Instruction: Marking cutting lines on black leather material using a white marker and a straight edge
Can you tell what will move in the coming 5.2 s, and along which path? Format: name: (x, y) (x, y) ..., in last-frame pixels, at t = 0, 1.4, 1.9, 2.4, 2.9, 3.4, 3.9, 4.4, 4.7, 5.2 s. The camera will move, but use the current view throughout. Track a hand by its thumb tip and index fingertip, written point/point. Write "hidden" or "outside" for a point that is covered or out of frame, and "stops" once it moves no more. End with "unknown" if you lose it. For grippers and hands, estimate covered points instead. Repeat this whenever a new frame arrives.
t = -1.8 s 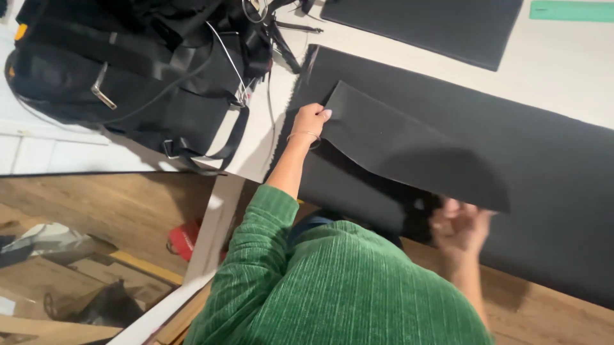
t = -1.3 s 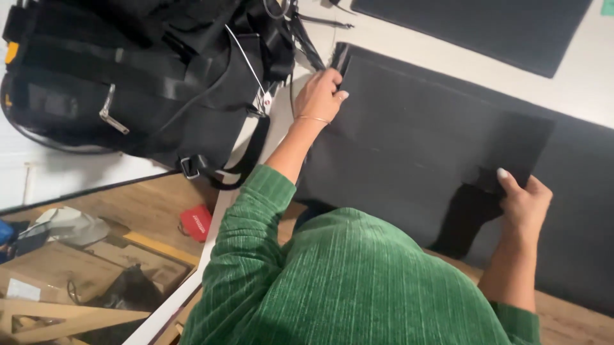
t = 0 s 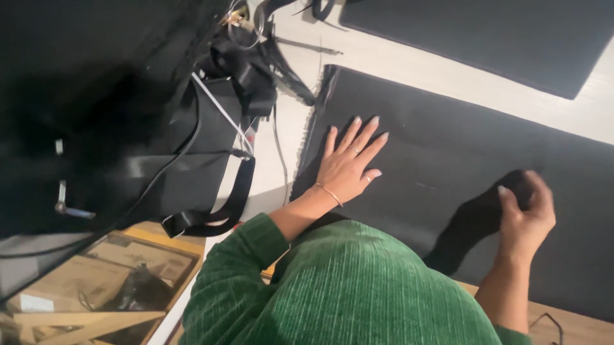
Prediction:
small red tailor's chalk: hidden hidden hidden hidden hidden hidden (532, 225) (514, 228) hidden hidden
left hand: (375, 173)/(386, 136) (379, 170)/(389, 135) (380, 171)/(390, 136) (388, 169)/(390, 133) (387, 171)/(389, 137) (390, 174)/(393, 136) stops
right hand: (507, 190)/(528, 174) (508, 189)/(527, 174) (510, 190)/(529, 175) (514, 192)/(532, 176) (535, 227)/(532, 221) (524, 202)/(548, 202) (560, 210)/(563, 212) (569, 192)/(538, 195) (525, 179)/(535, 185) (526, 178)/(534, 187)

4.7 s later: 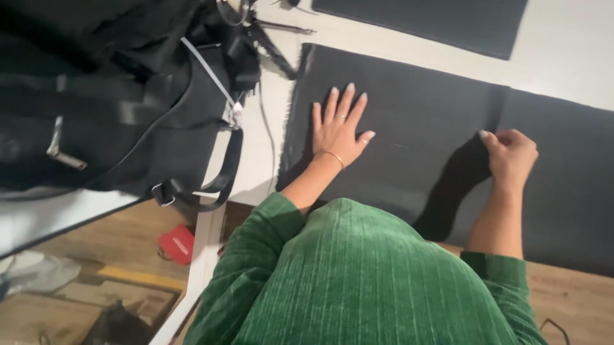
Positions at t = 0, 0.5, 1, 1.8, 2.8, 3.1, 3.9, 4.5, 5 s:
black rectangular template piece: (401, 106) (402, 105) (401, 106) (400, 106) (398, 122) stops
small red tailor's chalk: hidden hidden hidden hidden (377, 86) hidden hidden (298, 56) (315, 52)
left hand: (371, 135)/(364, 96) (370, 133)/(363, 96) (370, 132)/(365, 95) (372, 131)/(369, 94) (366, 116)/(359, 80) (369, 108)/(354, 77) (370, 111)/(351, 83) (367, 110)/(349, 73) (370, 109)/(348, 68)
right hand: (485, 133)/(494, 139) (485, 133)/(494, 140) (487, 131)/(494, 142) (488, 132)/(494, 143) (380, 83)/(386, 80) (324, 56)/(320, 59) (292, 79)/(294, 88) (305, 49)/(304, 49) (314, 46)/(312, 47)

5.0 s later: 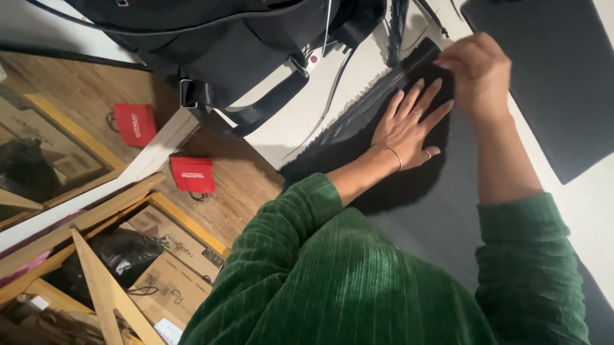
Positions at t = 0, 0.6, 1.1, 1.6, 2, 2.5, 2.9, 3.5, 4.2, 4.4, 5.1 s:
small red tailor's chalk: (440, 63) hidden hidden hidden hidden hidden (425, 61) hidden hidden hidden (443, 53)
left hand: (436, 150)/(451, 100) (437, 149)/(449, 97) (437, 148)/(447, 98) (437, 148)/(443, 101) (436, 150)/(443, 102) (438, 150)/(448, 93) (436, 149)/(446, 93) (436, 149)/(435, 100) (436, 151)/(431, 107) (435, 148)/(429, 105) (434, 150)/(443, 92)
right hand: (444, 55)/(443, 57) (456, 32)/(447, 38) (432, 55)/(425, 57) (418, 59)/(413, 61) (414, 69)/(409, 67) (439, 50)/(429, 51) (432, 50)/(431, 50) (408, 66)/(416, 74) (389, 77)/(396, 76) (384, 82)/(389, 89) (444, 57)/(448, 54)

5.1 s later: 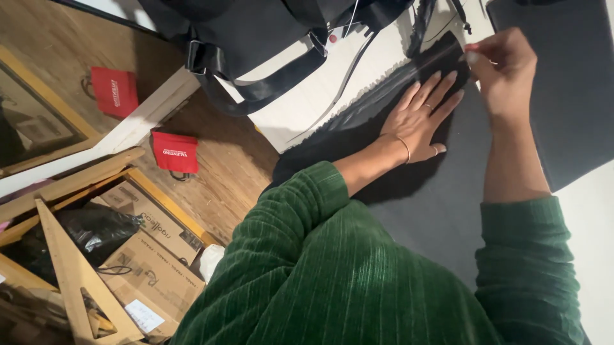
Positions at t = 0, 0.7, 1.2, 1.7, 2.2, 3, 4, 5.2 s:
small red tailor's chalk: (470, 49) hidden hidden hidden hidden (433, 198) (479, 258) (480, 259)
left hand: (442, 148)/(461, 90) (444, 148)/(444, 101) (439, 94)/(420, 84) (446, 149)/(447, 99) (437, 140)/(437, 103) (444, 154)/(465, 101) (442, 154)/(468, 110) (484, 197)/(524, 179)
right hand: (471, 53)/(476, 50) (427, 68)/(417, 70) (400, 90)/(400, 87) (434, 76)/(421, 80) (415, 105)/(435, 76) (439, 205)/(438, 201) (478, 263)/(480, 262) (481, 266)/(485, 261)

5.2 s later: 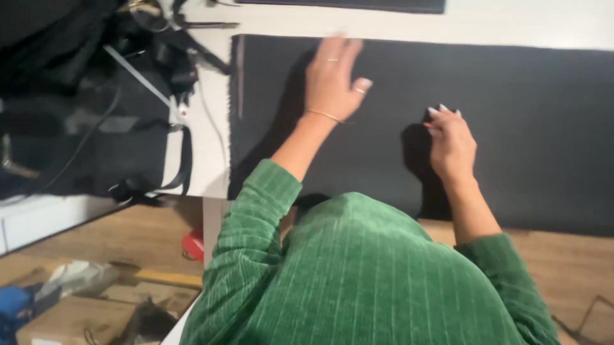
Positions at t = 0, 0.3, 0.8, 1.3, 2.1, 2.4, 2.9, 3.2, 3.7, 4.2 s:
small red tailor's chalk: (428, 125) (434, 123) (443, 122) (444, 125) (445, 101) (448, 80) (505, 86) (545, 90) (464, 128) (441, 126)
left hand: (362, 85)/(356, 46) (428, 105)/(443, 69) (430, 122)/(444, 63) (430, 123)/(445, 60) (426, 119)/(442, 59) (428, 122)/(441, 59) (430, 127)/(443, 59) (431, 126)/(443, 58) (430, 126)/(452, 65) (430, 125)/(449, 63)
right hand: (437, 128)/(431, 122) (447, 123)/(442, 123) (444, 121)/(448, 131) (443, 126)/(450, 136) (447, 102)/(451, 117) (451, 82)/(455, 96) (470, 32)/(468, 36) (539, 84)/(559, 93) (463, 128)/(465, 131) (440, 132)/(447, 141)

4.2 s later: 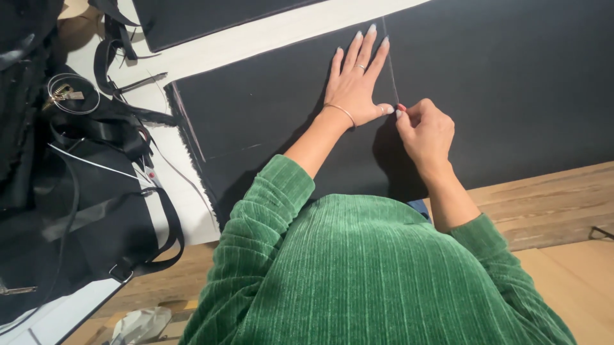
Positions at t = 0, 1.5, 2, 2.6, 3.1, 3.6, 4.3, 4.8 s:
small red tailor's chalk: (402, 107) (412, 112) (425, 110) (425, 107) (415, 113) (396, 116) (349, 125) (394, 114)
left hand: (390, 109)/(387, 41) (387, 106)/(381, 41) (388, 110)/(383, 44) (379, 103)/(376, 37) (350, 111)/(381, 61) (342, 107)/(376, 93) (338, 112)/(374, 91) (338, 112)/(375, 90)
right hand: (403, 114)/(412, 121) (418, 114)/(420, 115) (434, 113)/(433, 112) (432, 110)/(432, 110) (422, 115)/(422, 114) (410, 114)/(405, 115) (352, 122)/(355, 125) (402, 114)/(402, 112)

